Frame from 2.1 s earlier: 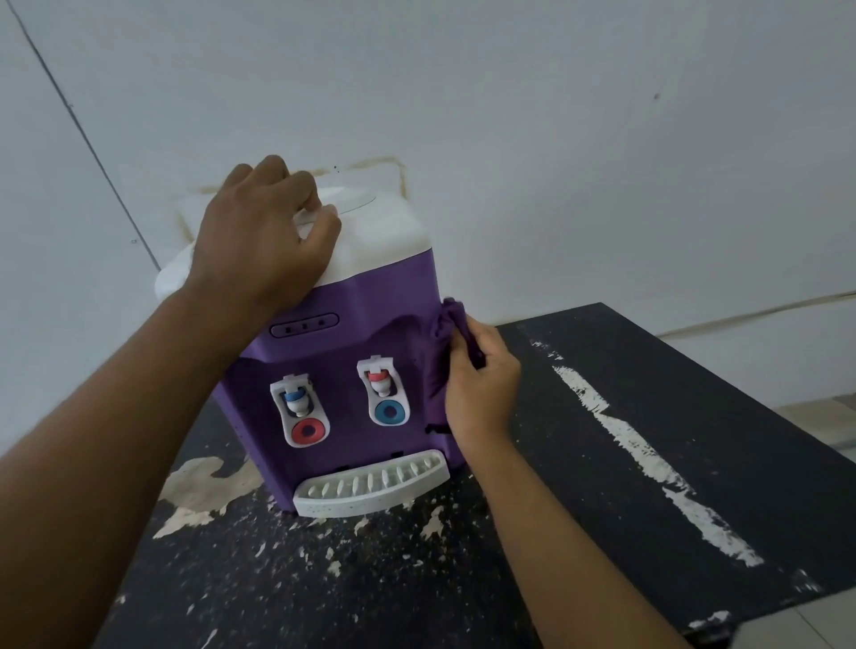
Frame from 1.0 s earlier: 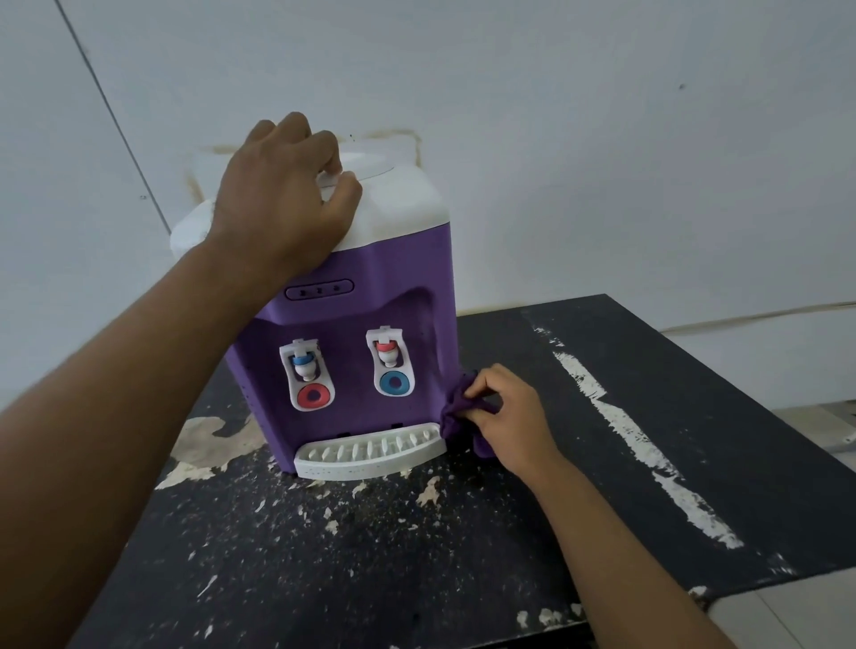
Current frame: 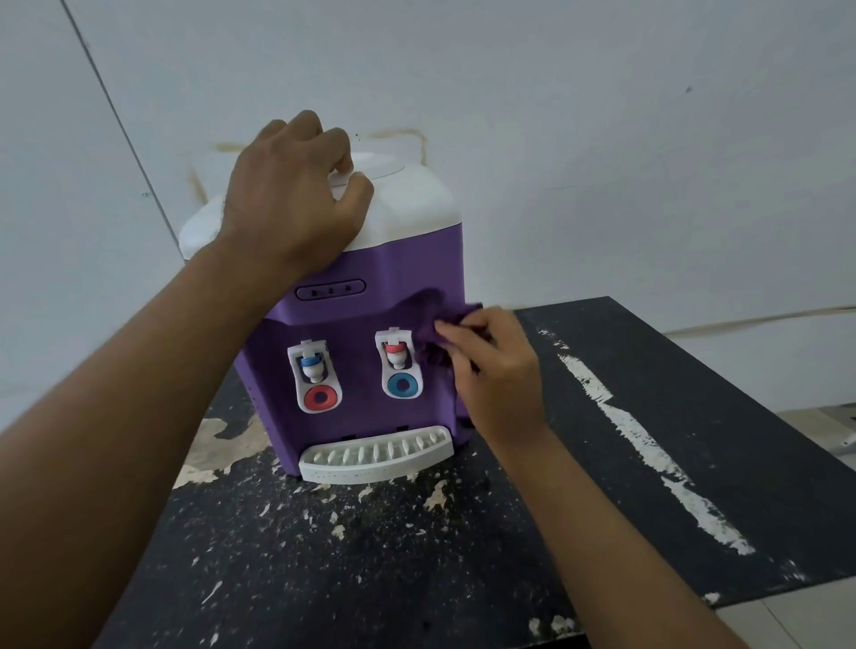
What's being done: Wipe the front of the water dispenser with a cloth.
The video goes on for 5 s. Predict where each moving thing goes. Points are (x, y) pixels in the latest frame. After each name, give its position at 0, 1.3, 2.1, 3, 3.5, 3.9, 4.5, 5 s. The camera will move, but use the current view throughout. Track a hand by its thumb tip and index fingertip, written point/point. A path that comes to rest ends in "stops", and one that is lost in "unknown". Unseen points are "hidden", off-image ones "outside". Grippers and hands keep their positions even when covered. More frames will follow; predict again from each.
purple cloth: (451, 341) (439, 313) (435, 352) (446, 322) (439, 339) (437, 330) (444, 324) (409, 412)
right hand: (461, 336)/(453, 324) (445, 302)/(450, 295) (444, 348)/(448, 351) (448, 311)/(451, 315) (446, 348)/(440, 346) (440, 357)/(436, 352) (444, 335)/(442, 328) (431, 425)/(418, 409)

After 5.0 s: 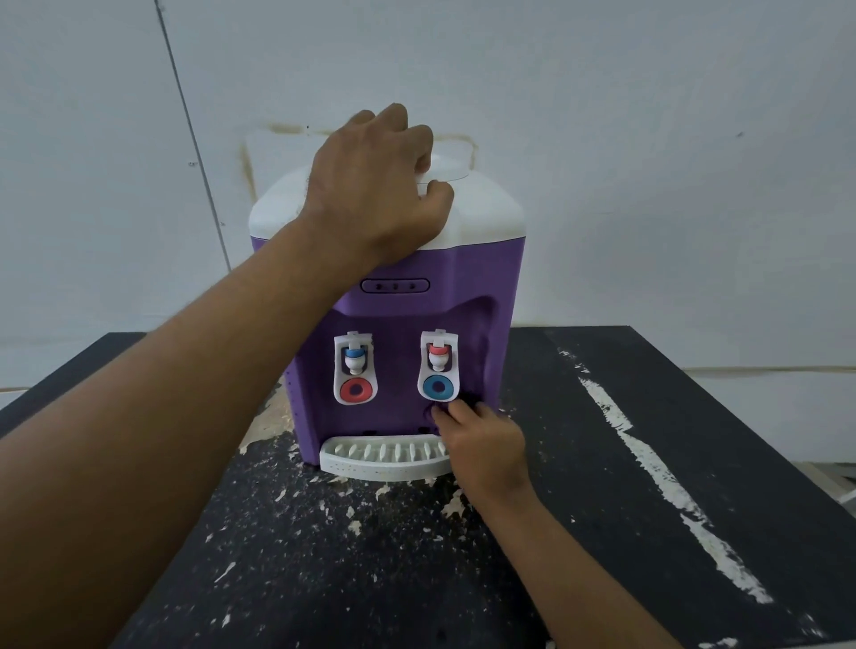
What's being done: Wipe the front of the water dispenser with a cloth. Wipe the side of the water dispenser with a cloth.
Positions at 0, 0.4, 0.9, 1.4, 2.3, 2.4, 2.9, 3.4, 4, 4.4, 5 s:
purple cloth: (435, 416) (378, 404) (404, 395) (395, 343) (395, 377) (394, 367) (391, 372) (431, 358) (389, 382) (275, 384) (233, 241)
left hand: (430, 173)/(414, 164) (431, 174)/(415, 165) (434, 174)/(416, 165) (432, 174)/(415, 163) (434, 174)/(416, 163) (434, 174)/(416, 163) (436, 174)/(418, 163) (436, 174)/(418, 163) (371, 165)/(356, 198) (286, 396)/(273, 339) (245, 259)/(231, 221)
right hand: (455, 432)/(445, 415) (361, 443)/(351, 438) (416, 425)/(411, 403) (397, 347)/(401, 338) (397, 377)/(406, 366) (404, 334)/(415, 328) (400, 328)/(412, 327) (473, 309)/(467, 319) (393, 355)/(403, 349) (277, 355)/(284, 351) (230, 117)/(245, 175)

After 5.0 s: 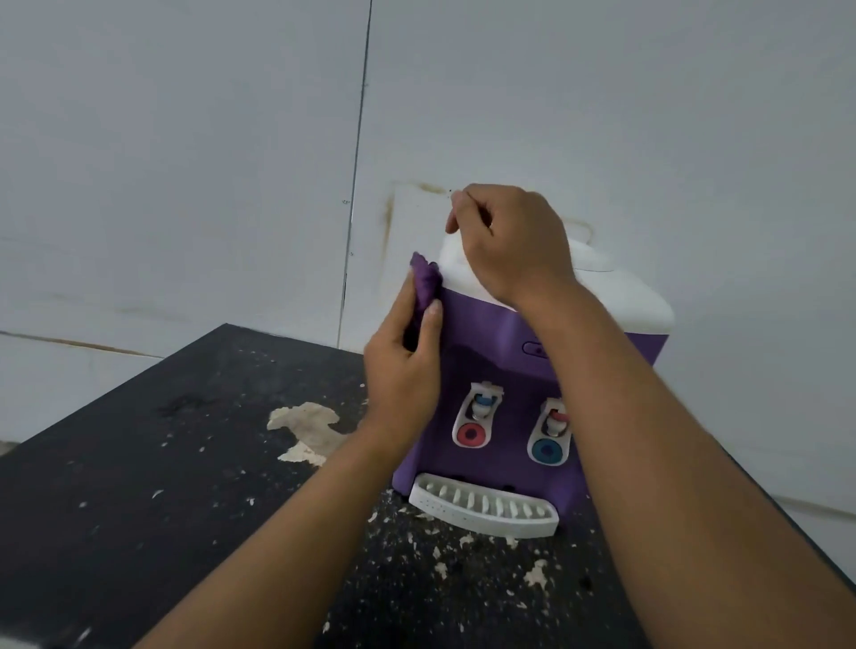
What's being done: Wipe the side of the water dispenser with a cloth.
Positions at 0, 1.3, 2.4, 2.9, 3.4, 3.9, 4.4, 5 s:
purple cloth: (423, 288) (410, 388) (407, 393) (405, 424) (409, 396) (395, 449) (399, 439) (396, 441)
left hand: (431, 305)/(423, 271) (414, 402)/(402, 376) (423, 413)/(407, 405) (421, 442)/(409, 436) (419, 415)/(403, 410) (401, 470)/(388, 460) (405, 448)/(394, 444) (405, 458)/(389, 423)
right hand: (464, 198)/(454, 240) (480, 220)/(479, 247) (477, 222)/(484, 251) stops

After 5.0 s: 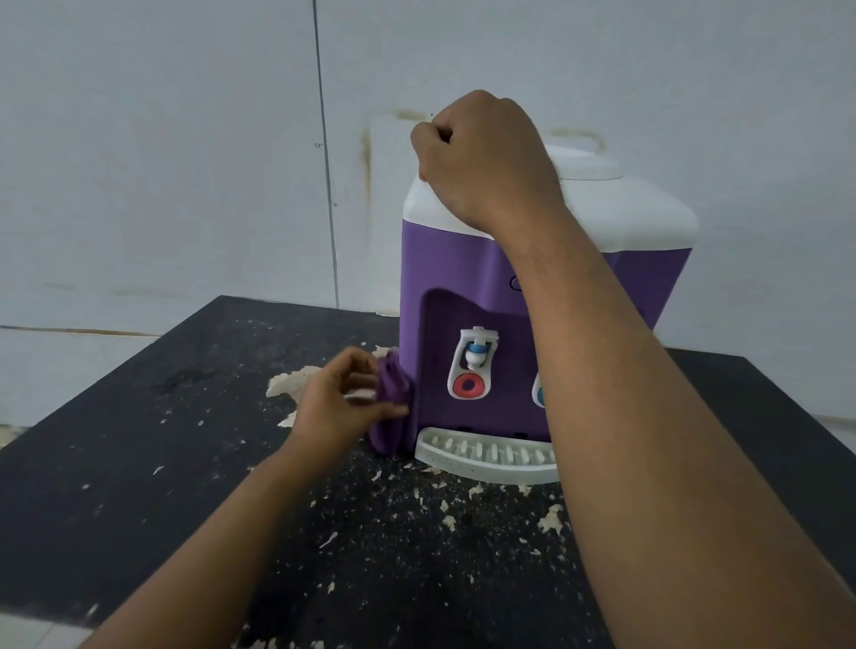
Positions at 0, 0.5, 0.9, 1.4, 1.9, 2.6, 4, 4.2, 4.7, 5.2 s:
purple cloth: (389, 397) (401, 426) (387, 417) (377, 408) (399, 309) (400, 386) (421, 378) (426, 375) (415, 453) (471, 440)
left hand: (401, 415)/(380, 380) (400, 452)/(385, 452) (388, 454)/(377, 446) (383, 438)/(366, 441) (412, 304)/(395, 310) (389, 339)/(383, 361) (398, 278)/(416, 280) (407, 283)/(412, 279) (437, 318)/(412, 287) (438, 320)/(413, 294)
right hand: (443, 136)/(457, 173) (442, 135)/(459, 172) (441, 135)/(462, 171) (443, 136)/(462, 178) (442, 134)/(458, 175) (409, 384)/(424, 356) (428, 372)/(418, 402) (437, 360)/(424, 383) (440, 408)/(439, 443) (509, 409)/(501, 430)

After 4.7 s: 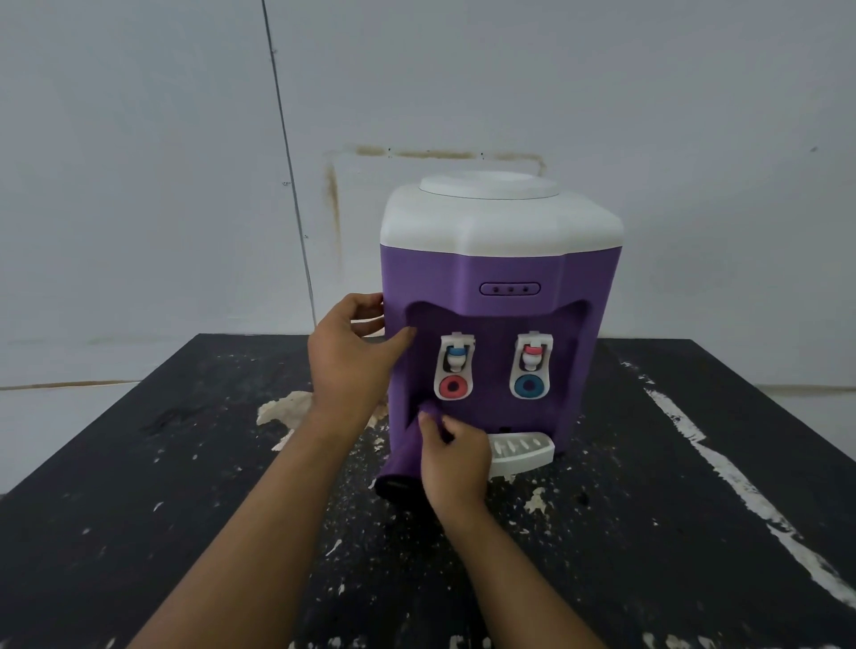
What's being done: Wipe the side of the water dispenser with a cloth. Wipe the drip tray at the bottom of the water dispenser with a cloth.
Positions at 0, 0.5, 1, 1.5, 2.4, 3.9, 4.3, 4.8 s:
purple cloth: (407, 455) (456, 438) (400, 447) (469, 381) (463, 341) (524, 437) (534, 467) (540, 464)
white slotted drip tray: (498, 455) (498, 455) (498, 455) (498, 455) (498, 455) (481, 455) (479, 461) (476, 464)
left hand: (413, 329)/(388, 304) (414, 330)/(390, 310) (414, 331)/(389, 312) (413, 333)/(390, 314) (412, 333)/(388, 313) (408, 455)/(418, 438) (407, 461)/(415, 456) (409, 462)/(416, 468)
right hand: (425, 412)/(427, 442) (487, 406)/(482, 425) (433, 410)/(432, 425) (494, 339)/(483, 361) (455, 333)/(461, 326) (542, 403)/(543, 398) (550, 420)/(550, 434) (550, 424)/(546, 420)

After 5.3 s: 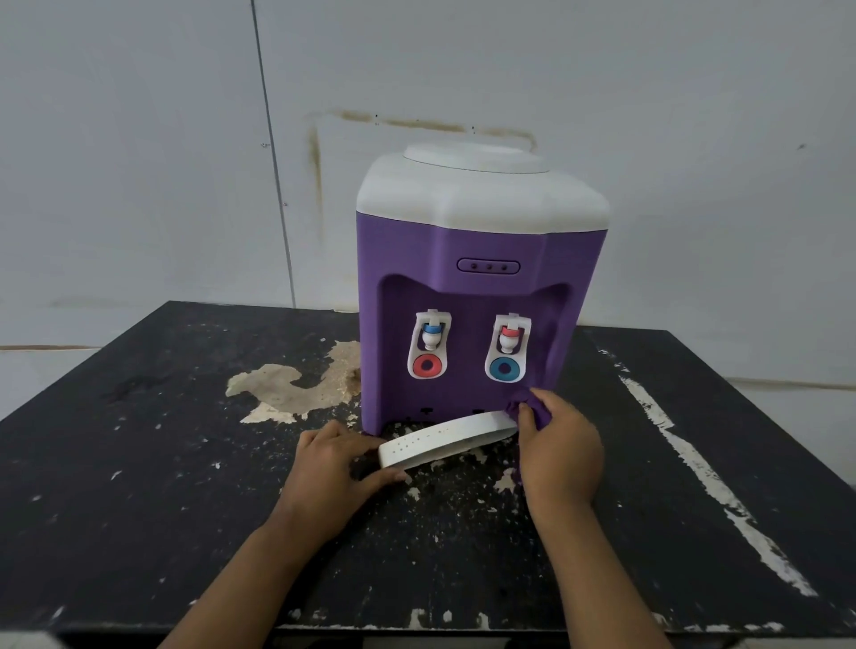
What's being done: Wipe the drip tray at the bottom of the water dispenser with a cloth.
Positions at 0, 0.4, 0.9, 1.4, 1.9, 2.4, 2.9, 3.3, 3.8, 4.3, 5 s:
purple cloth: (531, 409) (510, 417) (477, 436) (438, 423) (396, 466) (423, 476) (383, 473) (508, 449) (519, 453) (505, 457) (495, 460)
white slotted drip tray: (448, 439) (448, 442) (440, 444) (434, 446) (454, 436) (460, 433) (454, 437) (444, 444) (447, 462) stops
left hand: (404, 474)/(394, 438) (404, 483)/(397, 437) (404, 483)/(396, 439) (405, 489)/(399, 443) (399, 487)/(391, 458) (405, 486)/(394, 449) (386, 479)/(386, 456) (406, 486)/(394, 441) stops
right hand: (528, 403)/(530, 388) (511, 404)/(516, 388) (479, 418)/(482, 396) (438, 418)/(437, 392) (391, 465)/(370, 442) (411, 463)/(391, 441) (372, 458)/(365, 434) (503, 409)/(503, 399) (494, 408)/(484, 392) (477, 424)/(466, 414) (489, 424)/(482, 413)

